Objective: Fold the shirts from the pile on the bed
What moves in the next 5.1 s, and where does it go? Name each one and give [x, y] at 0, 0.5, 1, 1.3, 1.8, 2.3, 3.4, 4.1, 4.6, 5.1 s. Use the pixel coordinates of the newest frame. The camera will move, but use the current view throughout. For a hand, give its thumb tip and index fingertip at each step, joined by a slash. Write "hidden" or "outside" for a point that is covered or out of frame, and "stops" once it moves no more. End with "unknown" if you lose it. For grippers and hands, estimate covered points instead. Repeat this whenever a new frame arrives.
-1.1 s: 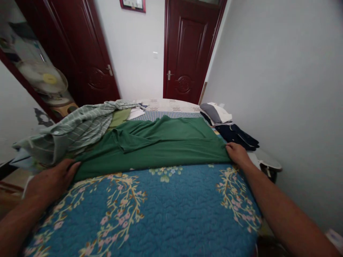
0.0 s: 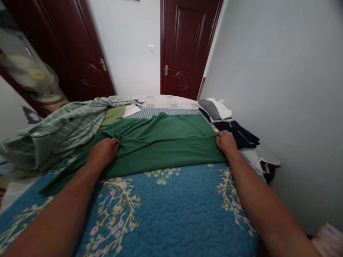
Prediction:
left hand: [119, 145]/[119, 144] [105, 135]/[103, 134] unknown
right hand: [218, 136]/[217, 136] [218, 131]/[217, 131] [216, 133]/[214, 129] [215, 135]/[215, 130] [214, 137]/[212, 134] [214, 135]/[213, 133] [215, 133]/[217, 133] [213, 133]/[216, 133] [214, 130]/[216, 130] [222, 137]/[222, 133]

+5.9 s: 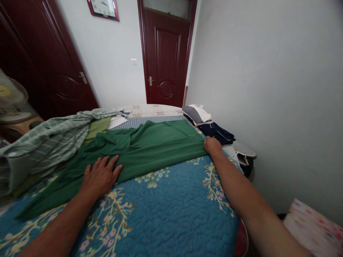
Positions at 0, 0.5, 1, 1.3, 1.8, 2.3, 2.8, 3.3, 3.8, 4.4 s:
left hand: [120, 166]/[118, 156] [124, 167]/[118, 157] [124, 167]/[118, 156] [123, 166]/[115, 155] [104, 167]/[89, 162] [95, 169]/[79, 166] [94, 168]/[79, 166] [95, 167]/[89, 159] [133, 171]/[136, 162] [132, 172]/[135, 163]
right hand: [205, 140]/[207, 141] [162, 155]/[159, 147] [137, 168]/[141, 154] [154, 159]/[158, 148] [188, 143]/[191, 137] [192, 141]/[194, 137] [195, 142]/[195, 138] [210, 141]/[206, 137] [218, 152]/[216, 151] [221, 152]/[221, 152]

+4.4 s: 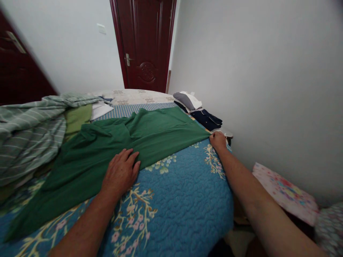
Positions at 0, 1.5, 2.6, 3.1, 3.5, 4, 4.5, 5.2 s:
green shirt: [138, 140] [148, 142] [148, 140] [148, 139] [148, 139] [148, 141] [147, 141] [146, 143]
left hand: [139, 163]/[138, 154] [66, 167]/[65, 162] [82, 167]/[85, 163] [82, 167]/[85, 163] [82, 167]/[85, 163] [81, 168]/[84, 163] [79, 167]/[83, 163] [83, 162]/[75, 156]
right hand: [213, 135]/[212, 136] [195, 130]/[198, 129] [126, 124]/[125, 125] [122, 131]/[122, 129] [124, 127]/[125, 128] [116, 132]/[121, 131] [114, 130]/[115, 130] [139, 158]/[131, 159]

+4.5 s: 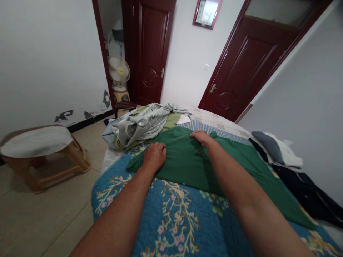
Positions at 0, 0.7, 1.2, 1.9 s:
left hand: [164, 149]/[165, 148] [168, 148]/[165, 141] [161, 149]/[165, 144] [160, 148]/[162, 141]
right hand: [189, 136]/[190, 137] [200, 172]/[194, 168] [210, 160]/[204, 153] [203, 156]/[199, 149]

